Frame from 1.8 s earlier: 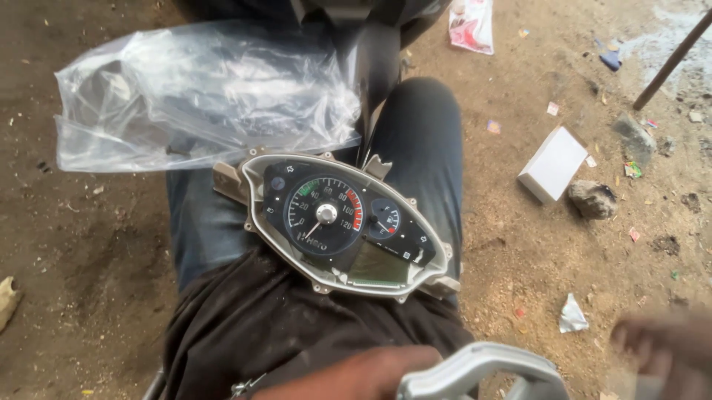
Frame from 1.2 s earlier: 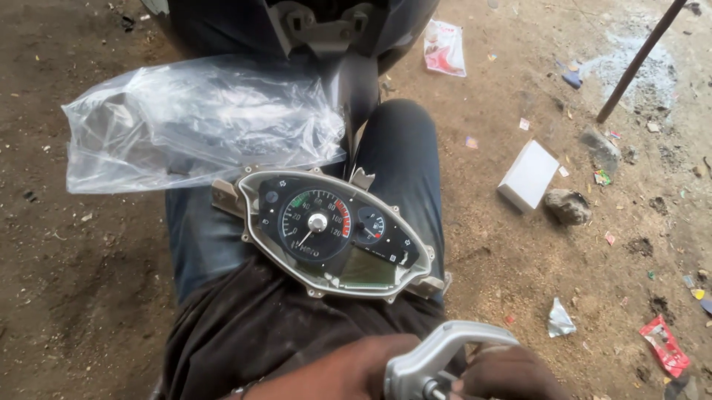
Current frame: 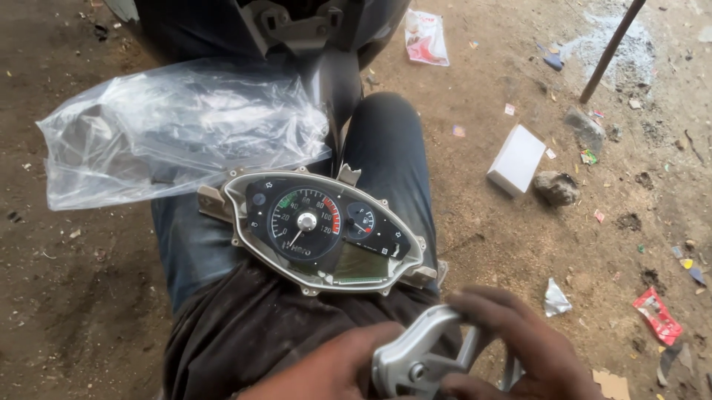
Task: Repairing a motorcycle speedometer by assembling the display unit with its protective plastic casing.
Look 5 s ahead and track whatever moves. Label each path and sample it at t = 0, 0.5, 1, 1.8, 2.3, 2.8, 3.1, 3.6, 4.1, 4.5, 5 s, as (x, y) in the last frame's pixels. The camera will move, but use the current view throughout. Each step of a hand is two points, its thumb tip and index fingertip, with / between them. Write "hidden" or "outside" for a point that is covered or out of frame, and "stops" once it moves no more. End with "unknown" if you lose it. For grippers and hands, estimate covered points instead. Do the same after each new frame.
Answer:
silver speedometer bezel: (445, 361) (442, 355) (438, 350) (438, 349) (434, 350) (477, 318) (495, 315) (438, 326) (439, 328) stops
left hand: outside/(428, 348) (422, 376)/(408, 337) (410, 365)/(398, 341) (413, 360)/(406, 333) (414, 359)/(407, 330) (369, 327)/(394, 315) (336, 323)/(376, 299) (321, 334)/(326, 317) (407, 336)/(398, 325) (412, 344)/(415, 334) (414, 341)/(415, 326)
right hand: (448, 380)/(452, 307) (470, 343)/(472, 308) (465, 336)/(466, 307) (461, 331)/(463, 305) (455, 329)/(458, 303) (512, 303)/(518, 278) (525, 292)/(526, 274) (469, 313)/(467, 287) (456, 316)/(453, 284) stops

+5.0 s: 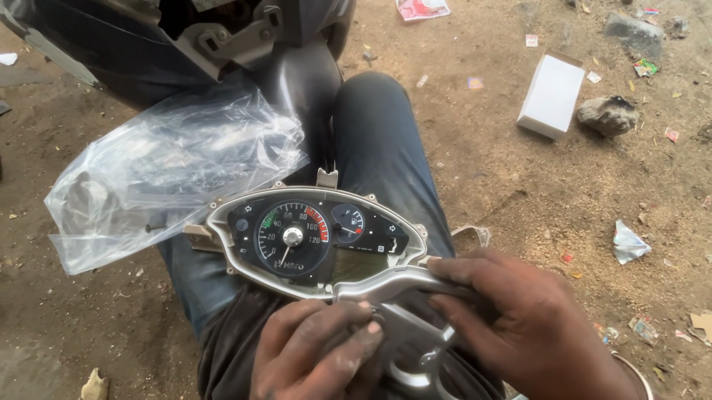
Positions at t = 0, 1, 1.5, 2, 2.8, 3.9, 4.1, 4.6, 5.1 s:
silver speedometer bezel: (417, 328) (415, 334) (413, 335) (391, 333) (367, 318) (393, 329) (384, 331) (423, 336) (429, 329)
small black rubber button: hidden hidden hidden (318, 332) (334, 332) (332, 329) (326, 327) (325, 323) (320, 314)
left hand: (384, 344)/(376, 331) (382, 336)/(370, 324) (374, 334)/(362, 319) (333, 338)/(329, 320) (348, 339)/(339, 312) (344, 335)/(340, 311) (340, 333)/(340, 313) (339, 329)/(338, 308) (336, 317)/(332, 293)
right hand: (439, 308)/(432, 275) (439, 313)/(435, 275) (433, 313)/(431, 278) (413, 327)/(411, 303) (399, 348)/(373, 303) (395, 356)/(393, 336) (398, 356)/(400, 342) (474, 246)/(493, 203) (470, 370)/(467, 325)

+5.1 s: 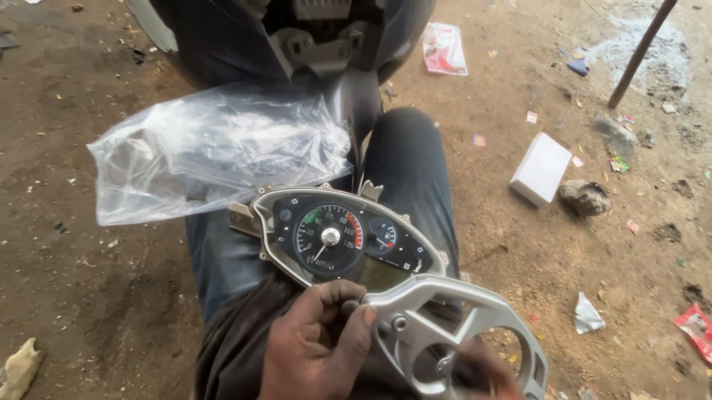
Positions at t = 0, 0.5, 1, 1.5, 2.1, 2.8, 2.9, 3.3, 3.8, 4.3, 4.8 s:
silver speedometer bezel: (456, 339) (442, 331) (543, 315) (514, 313) (477, 310) (420, 214) (389, 189) (412, 137) (428, 172) (419, 184) (419, 184)
clear plastic bag: (218, 153) (218, 153) (218, 153) (218, 153) (218, 153) (218, 153) (218, 153) (218, 153) (247, 153) (263, 157) (258, 141)
clear plastic speedometer cover: (250, 147) (250, 147) (250, 147) (250, 147) (250, 147) (250, 147) (250, 147) (250, 147) (269, 149) (272, 155) (267, 143)
small black rubber button: (350, 308) (341, 304) (344, 327) (311, 312) (302, 312) (291, 338) (290, 339) hidden hidden hidden hidden
left hand: (368, 313)/(363, 290) (357, 312)/(354, 291) (348, 336)/(362, 315) (295, 299)/(337, 300) (282, 299)/(329, 302) (279, 337)/(301, 327) (277, 339)/(298, 330) (186, 281)/(209, 282) (209, 127)/(194, 120) (166, 142)/(161, 147) (146, 140)/(146, 138)
right hand: (454, 392)/(457, 349) (441, 351)/(473, 313) (583, 328)/(579, 303) unknown

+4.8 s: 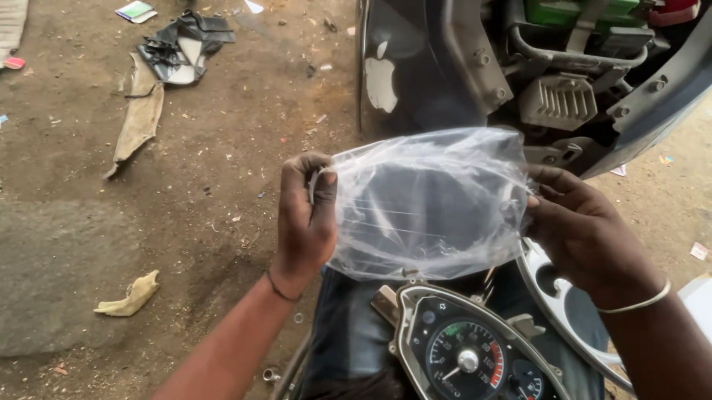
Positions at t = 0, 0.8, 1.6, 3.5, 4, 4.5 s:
clear plastic bag: (423, 206) (410, 211) (404, 209) hidden hidden hidden
left hand: (333, 174)/(330, 168) (331, 233)/(347, 231) (415, 269)/(421, 265) (279, 258)/(286, 251) (277, 278)/(281, 275) (282, 278)/(298, 279)
right hand: (530, 201)/(509, 176) (518, 204)/(506, 191) (516, 206)/(504, 196) unknown

